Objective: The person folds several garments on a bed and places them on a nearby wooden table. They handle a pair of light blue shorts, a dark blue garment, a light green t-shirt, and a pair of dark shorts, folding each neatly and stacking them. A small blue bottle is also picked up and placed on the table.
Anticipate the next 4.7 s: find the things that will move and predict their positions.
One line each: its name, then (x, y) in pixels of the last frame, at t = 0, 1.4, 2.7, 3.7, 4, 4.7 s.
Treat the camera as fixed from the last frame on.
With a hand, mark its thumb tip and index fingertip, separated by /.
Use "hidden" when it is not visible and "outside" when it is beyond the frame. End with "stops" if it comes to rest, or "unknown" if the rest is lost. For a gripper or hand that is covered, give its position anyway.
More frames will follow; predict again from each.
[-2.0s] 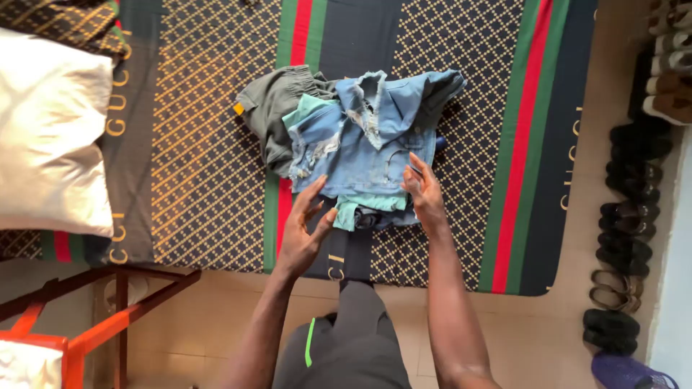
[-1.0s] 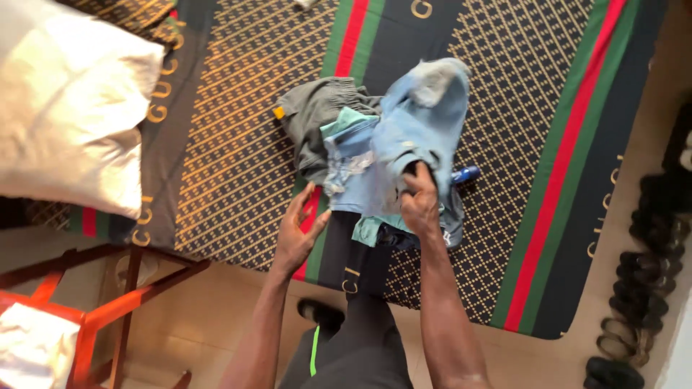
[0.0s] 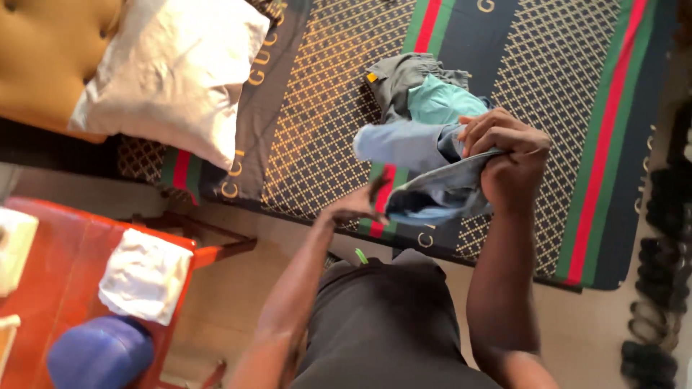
light blue denim shorts: (432, 173) (449, 165) (328, 143) (328, 143) (322, 86) (341, 161)
left hand: (387, 225)/(382, 171) (346, 191)/(341, 169) (345, 189)/(313, 150) (304, 136)/(304, 123) (290, 85)/(294, 77) (324, 222)/(334, 204)
right hand: (485, 165)/(471, 152) (512, 113)/(524, 101) (379, 167)/(333, 174) (367, 152)/(353, 119) (356, 82)/(340, 55) (370, 207)/(364, 195)

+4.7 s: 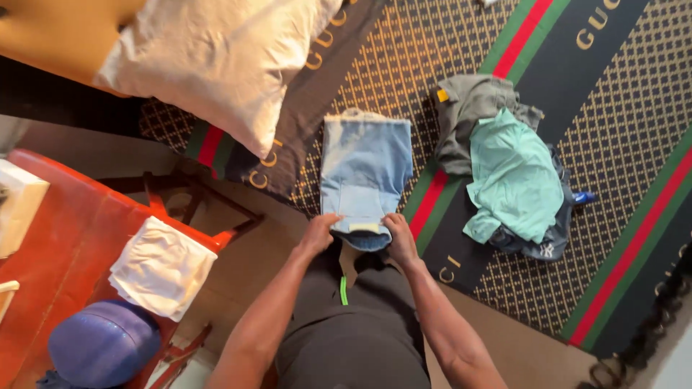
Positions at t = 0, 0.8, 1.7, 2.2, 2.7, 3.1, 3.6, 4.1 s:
light blue denim shorts: (365, 178) (375, 149) (383, 159) (355, 201) (302, 270) (271, 317) (196, 303) (166, 269)
left hand: (326, 232)/(342, 216) (353, 142)/(330, 120) (352, 159)/(354, 156) (320, 237)/(310, 191) (258, 350)/(223, 305) outside/(206, 366) (129, 366)/(92, 362) (108, 329)/(83, 328)
right hand: (383, 238)/(381, 225) (404, 152)/(419, 145) (416, 169)/(413, 164) (399, 210)/(394, 181) (313, 251)/(315, 247) (272, 320)/(274, 308) (180, 316)/(189, 298) (175, 250)/(179, 233)

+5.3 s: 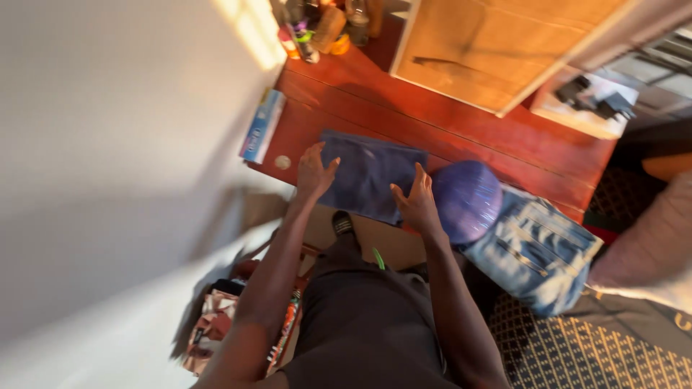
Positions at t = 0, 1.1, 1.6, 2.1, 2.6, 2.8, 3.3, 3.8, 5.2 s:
light blue denim shorts: (535, 251) (535, 251) (535, 251) (535, 251) (529, 191) (531, 192) (548, 195) (543, 192) (511, 240)
folded navy blue garment: (370, 176) (333, 183) (466, 192) (527, 232) (523, 238) (526, 239) (533, 237) (532, 238) (539, 175)
left hand: (337, 159)/(324, 140) (314, 164)/(309, 145) (441, 171)/(446, 152) (496, 211)/(480, 190) (492, 209)/(470, 180) (498, 209)/(469, 176) (494, 217)/(472, 207) (488, 216)/(467, 198) (487, 154)/(466, 108)
right hand: (392, 189)/(417, 165) (364, 189)/(373, 189) (502, 223)/(514, 206) (561, 249)/(564, 239) (556, 254)/(562, 259) (559, 258)/(556, 258) (567, 256)/(568, 252) (566, 256)/(565, 251) (572, 193)/(565, 176)

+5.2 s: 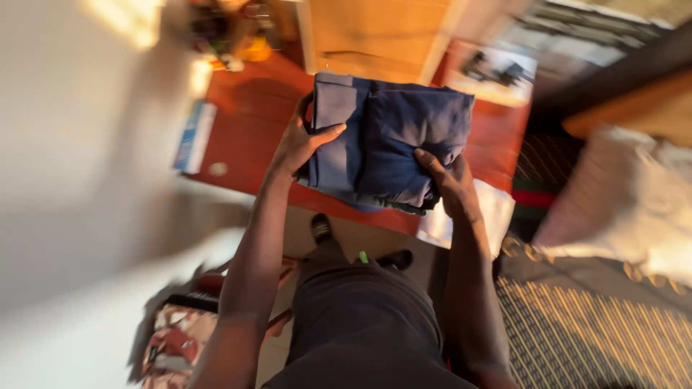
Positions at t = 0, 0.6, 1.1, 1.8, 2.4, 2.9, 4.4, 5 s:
light blue denim shorts: (373, 204) (289, 204) (238, 131) (238, 131) (238, 131) (238, 131) hidden hidden
folded navy blue garment: (387, 140) (294, 162) (257, 173) (257, 173) (257, 173) (257, 173) hidden hidden
left hand: (342, 129)/(324, 91) (258, 160)/(236, 134) (262, 170)/(248, 138) (264, 189)/(262, 163) (315, 185)/(317, 146) (446, 233)/(463, 198) (515, 323)/(557, 313) outside
right hand: (420, 153)/(427, 141) (326, 168)/(332, 164) (286, 176)/(298, 144) (268, 192)/(277, 163) (328, 183)/(345, 155) (463, 231)/(493, 218) (522, 356)/(556, 370) outside

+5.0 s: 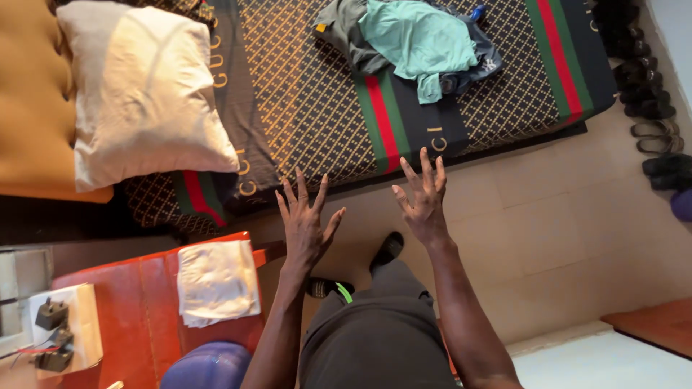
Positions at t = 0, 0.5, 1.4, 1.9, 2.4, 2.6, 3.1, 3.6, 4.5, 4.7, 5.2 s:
light green t-shirt: (419, 43) (419, 43) (419, 43) (419, 43) (392, 75) (389, 79) (399, 75) (390, 62) (361, 66) (364, 53) (380, 26)
left hand: (343, 210)/(327, 178) (412, 168)/(403, 133) (432, 73)/(427, 38) (424, 73)/(417, 50) (408, 91)/(393, 76) (397, 87)/(380, 94) (382, 71)/(385, 76) (387, 57)/(385, 62) (347, 39)/(353, 36) (345, 25)/(346, 25) (385, 28)/(365, 18)
right hand: (394, 188)/(401, 159) (447, 153)/(453, 127) (465, 67)/(469, 46) (447, 58)/(447, 41) (424, 84)/(437, 71) (419, 86)/(421, 83) (416, 96)/(411, 90) (415, 84)/(406, 74) (379, 76)/(375, 75) (397, 37)/(387, 35) outside

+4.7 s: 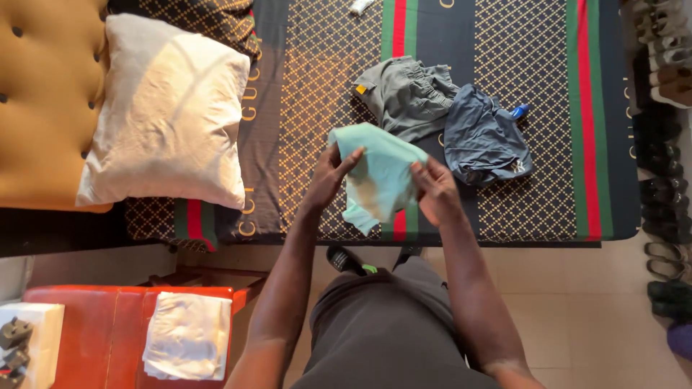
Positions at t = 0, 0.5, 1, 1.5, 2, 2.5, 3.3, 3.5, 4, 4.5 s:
light green t-shirt: (376, 173) (403, 157) (403, 176) (432, 160) (421, 181) (410, 208) (363, 202) (367, 204) (412, 243) (454, 300)
left hand: (359, 152)/(362, 142) (401, 164)/(385, 136) (378, 134)/(372, 127) (411, 184)/(389, 149) (390, 177)/(393, 163) (378, 179)/(384, 185) (364, 146)/(374, 164) (357, 145)/(368, 164) (385, 202)/(397, 189) (456, 259)/(456, 248)
right hand: (415, 166)/(405, 158) (434, 141)/(425, 103) (431, 149)/(415, 158) (429, 114)/(407, 116) (418, 132)/(401, 143) (432, 172)/(422, 154) (385, 192)/(384, 175) (398, 187)/(389, 185) (429, 236)/(427, 234) (464, 277)/(460, 247)

